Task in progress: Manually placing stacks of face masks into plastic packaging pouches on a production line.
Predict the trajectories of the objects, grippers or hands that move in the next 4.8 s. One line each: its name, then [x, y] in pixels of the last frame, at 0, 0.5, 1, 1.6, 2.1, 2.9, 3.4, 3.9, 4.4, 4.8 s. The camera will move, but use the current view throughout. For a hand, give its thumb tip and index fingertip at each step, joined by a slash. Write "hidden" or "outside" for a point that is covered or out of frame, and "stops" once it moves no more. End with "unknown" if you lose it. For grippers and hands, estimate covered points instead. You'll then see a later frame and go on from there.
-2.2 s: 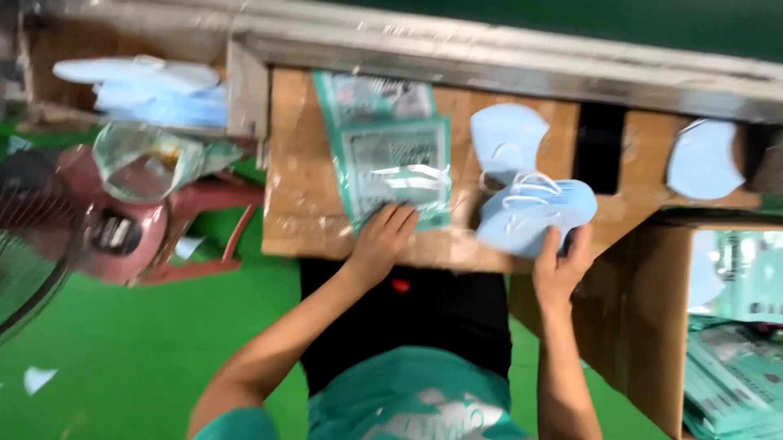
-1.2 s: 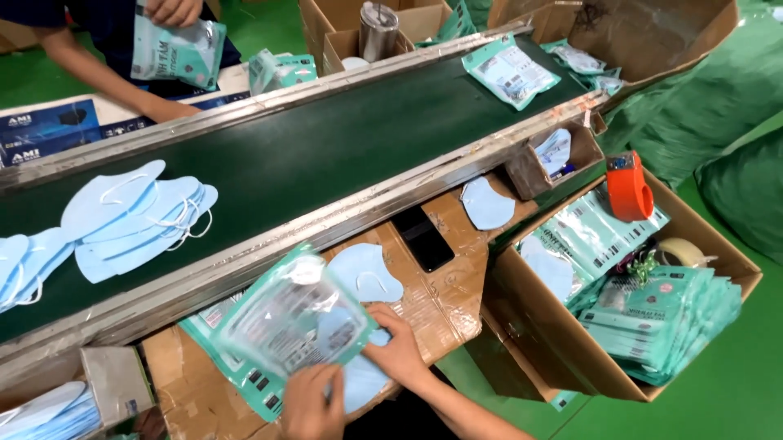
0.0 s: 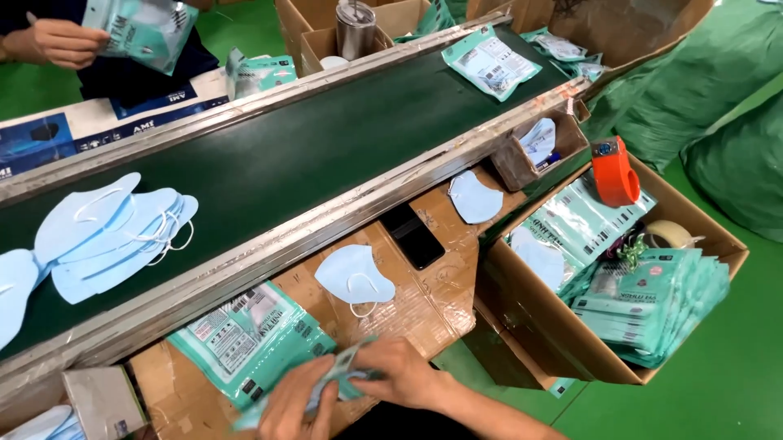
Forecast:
stack of blue face masks: [325, 386] [349, 402] [350, 408] [322, 405] [299, 403] hidden hidden hidden [436, 90] [436, 90]
teal plastic mask pouch: [300, 385] [349, 394] [350, 400] [350, 410] [303, 396] hidden hidden hidden [436, 90] [436, 90]
stack of blue face masks: hidden [117, 233] [117, 233] [117, 233] [117, 233] [117, 233] [117, 233] [117, 233] [138, 230] [372, 352]
teal plastic mask pouch: [251, 342] [251, 342] [251, 342] [251, 342] [251, 342] [227, 348] [219, 346] [241, 348] stops
pile of teal plastic pouches: [251, 346] [251, 346] [251, 346] [251, 346] [251, 346] [232, 349] [222, 349] [242, 352] stops
left hand: [330, 382]/[320, 360] [290, 401]/[290, 392] [320, 396]/[319, 391] [347, 400]/[344, 397] [263, 400]/[265, 394] [207, 398]/[171, 390] [215, 395]/[170, 388] [183, 298]/[77, 279] [149, 249]/[146, 214] [348, 370]/[344, 328]
right hand: [358, 377]/[347, 351] [373, 328]/[373, 328] [363, 354]/[366, 348] [362, 395]/[363, 387] [390, 321]/[384, 306] [288, 312]/[279, 288] [278, 326]/[271, 293] [300, 311]/[294, 287] [318, 309]/[313, 284] [366, 355]/[356, 321]

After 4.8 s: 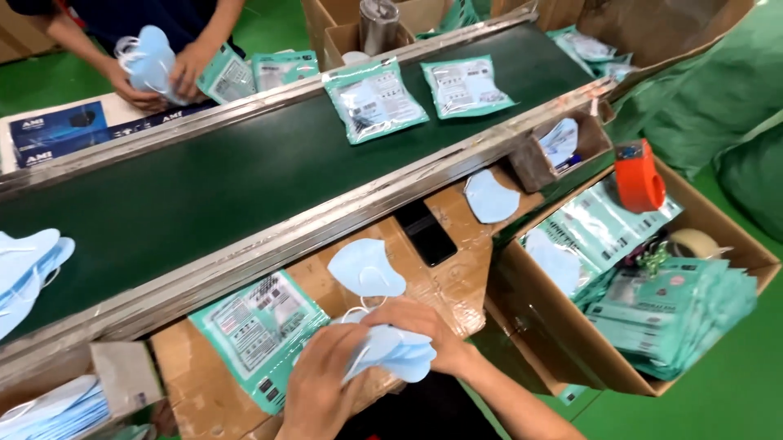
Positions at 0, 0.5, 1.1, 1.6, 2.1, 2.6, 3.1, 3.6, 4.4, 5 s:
stack of blue face masks: [385, 350] [375, 343] [373, 344] [376, 326] [336, 332] [329, 376] [328, 366] [298, 339] [327, 395] [294, 422]
teal plastic mask pouch: [263, 336] [263, 336] [263, 336] [263, 336] [231, 328] [259, 332] [275, 336] [286, 343] [325, 389] [318, 402]
left hand: [360, 368]/[357, 327] [368, 363]/[346, 326] [385, 370]/[352, 329] [364, 362]/[334, 332] [262, 361]/[259, 344] [294, 367]/[289, 355] [291, 388]/[263, 376] [329, 375]/[308, 358] [282, 402]/[280, 393] [305, 408]/[301, 402]
right hand: [379, 353]/[370, 319] [375, 363]/[384, 285] [373, 372]/[378, 296] [403, 330]/[398, 317] [361, 313]/[368, 292] [329, 356]/[334, 348] [332, 348]/[345, 333] [338, 356]/[329, 353] [356, 338]/[353, 333] [349, 367]/[349, 362]

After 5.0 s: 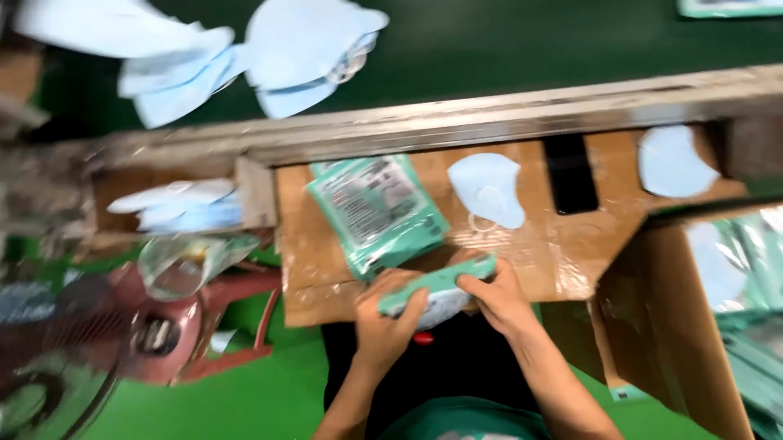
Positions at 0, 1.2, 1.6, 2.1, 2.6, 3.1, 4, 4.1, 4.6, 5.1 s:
stack of blue face masks: [438, 306] [611, 23] stops
teal plastic mask pouch: [437, 293] [614, 20] stops
stack of blue face masks: [308, 51] [506, 233] [476, 246] [475, 272] [486, 244] [420, 249] [439, 242] [443, 239] [422, 213] [428, 202]
teal plastic mask pouch: [379, 210] [379, 210] [379, 210] [379, 210] [376, 208] [362, 208] [400, 201] [413, 205] [406, 201] [412, 207]
left hand: [422, 292]/[420, 284] [468, 241]/[485, 215] [458, 269]/[449, 230] [474, 288]/[443, 227] [431, 256]/[424, 231] [400, 239]/[395, 219] [425, 251]/[417, 235] [428, 250]/[420, 238] [433, 259]/[431, 249] [460, 291]/[462, 275]
right hand: [461, 275]/[462, 270] [487, 240]/[521, 188] [476, 277]/[515, 208] [473, 285]/[511, 226] [511, 246]/[514, 225] [434, 232]/[437, 214] [446, 231]/[479, 197] [458, 227]/[483, 205] [453, 246]/[445, 235] [451, 248]/[447, 245]

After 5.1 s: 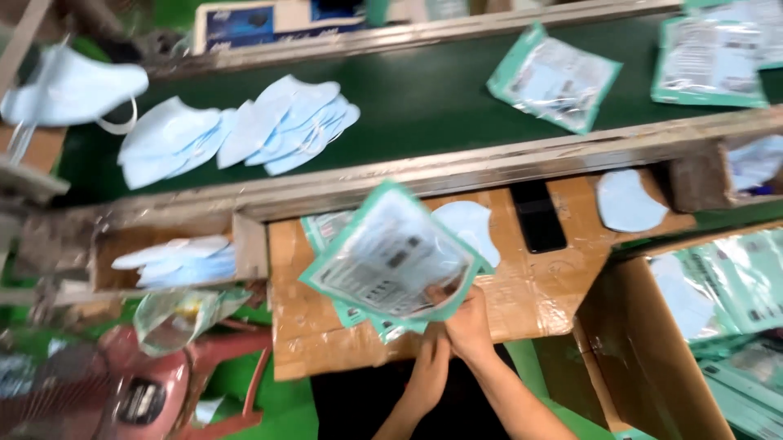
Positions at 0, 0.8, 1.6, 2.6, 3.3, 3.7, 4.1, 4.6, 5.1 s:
stack of blue face masks: [404, 251] [414, 339] [411, 341] [640, 53] stops
teal plastic mask pouch: [391, 257] [416, 332] [410, 333] [640, 52] stops
stack of blue face masks: [291, 125] [291, 125] [291, 125] [262, 113] [454, 293] [463, 303] [452, 295] [446, 311] [437, 295]
left hand: [447, 335]/[449, 318] [376, 319]/[375, 302] [401, 324]/[401, 321] [306, 119]/[292, 95] [446, 324]/[415, 256] [457, 328]/[437, 278] [456, 322]/[422, 268] [444, 326]/[418, 281] [392, 312]/[393, 292]
right hand: [432, 292]/[429, 290] [474, 288]/[473, 285] [437, 315]/[437, 308] [445, 291]/[436, 283] [458, 314]/[476, 257] [450, 326]/[495, 251] [444, 324]/[486, 256] [480, 324]/[473, 305] [470, 290]/[470, 264]

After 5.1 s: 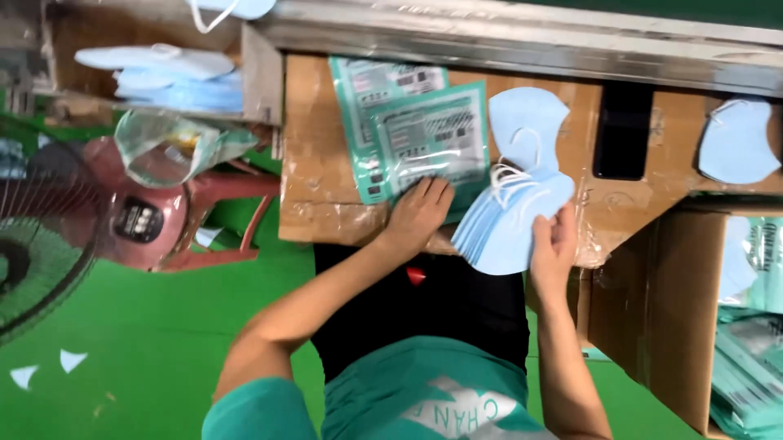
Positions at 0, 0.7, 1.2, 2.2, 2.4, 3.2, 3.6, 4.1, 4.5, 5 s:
stack of blue face masks: [511, 220] [471, 224] [478, 221] [470, 226] [485, 214] [473, 247] [706, 92] outside stops
teal plastic mask pouch: [431, 144] [423, 147] [455, 148] [459, 213] [482, 211] [480, 235] [715, 93] outside stops
stack of blue face masks: outside outside outside outside outside outside outside outside outside [522, 214]
single blue face mask: [232, 7] [232, 7] [232, 7] [232, 7] [232, 7] [232, 7] outside outside hidden hidden
left hand: [437, 216]/[445, 195] [438, 194]/[442, 181] [432, 200]/[410, 171] [477, 234]/[487, 206] [440, 221]/[446, 207] [467, 232]/[465, 225] [405, 62]/[407, 7] outside outside [496, 245]/[490, 162]
right hand: [537, 221]/[548, 192] [485, 208]/[489, 196] [494, 205]/[508, 192] [505, 240]/[518, 222] [543, 225]/[567, 207] [494, 229]/[494, 211] [654, 165]/[647, 136] [566, 198]/[557, 182] [604, 209]/[621, 185] [511, 237]/[571, 176]

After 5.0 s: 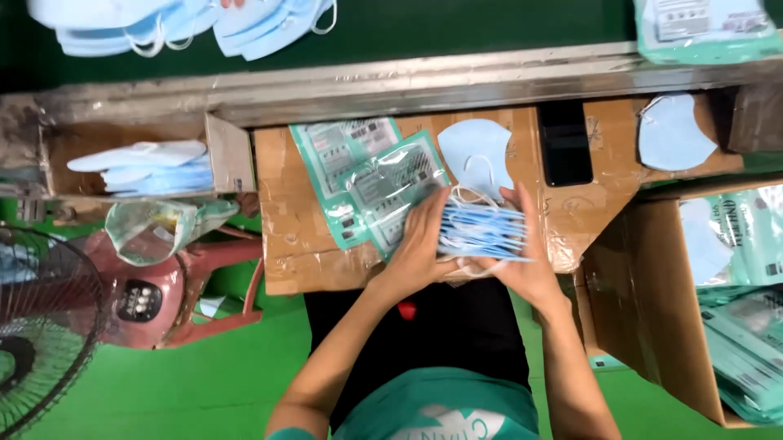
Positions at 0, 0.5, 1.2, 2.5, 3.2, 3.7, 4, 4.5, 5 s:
stack of blue face masks: [482, 230] [482, 242] [518, 220] [458, 250] [446, 195] [456, 206] [423, 241] [454, 263] [443, 268]
teal plastic mask pouch: [398, 189] [398, 189] [405, 186] [436, 188] [413, 182] [452, 202] [421, 237] [465, 254] [454, 259]
left hand: [466, 262]/[443, 187] [477, 271]/[455, 202] [438, 248]/[434, 222] [423, 239]/[398, 213] [440, 243]/[442, 232] [478, 297]/[485, 281] [446, 236]/[443, 215] [415, 231]/[414, 227] [429, 238]/[428, 234]
right hand: [477, 253]/[519, 189] [464, 268]/[519, 199] [534, 233]/[536, 223] [484, 229]/[489, 213] [465, 237]/[457, 228] [492, 224]/[502, 203] [468, 252]/[470, 238] [522, 215]/[523, 214] [472, 232]/[474, 225]

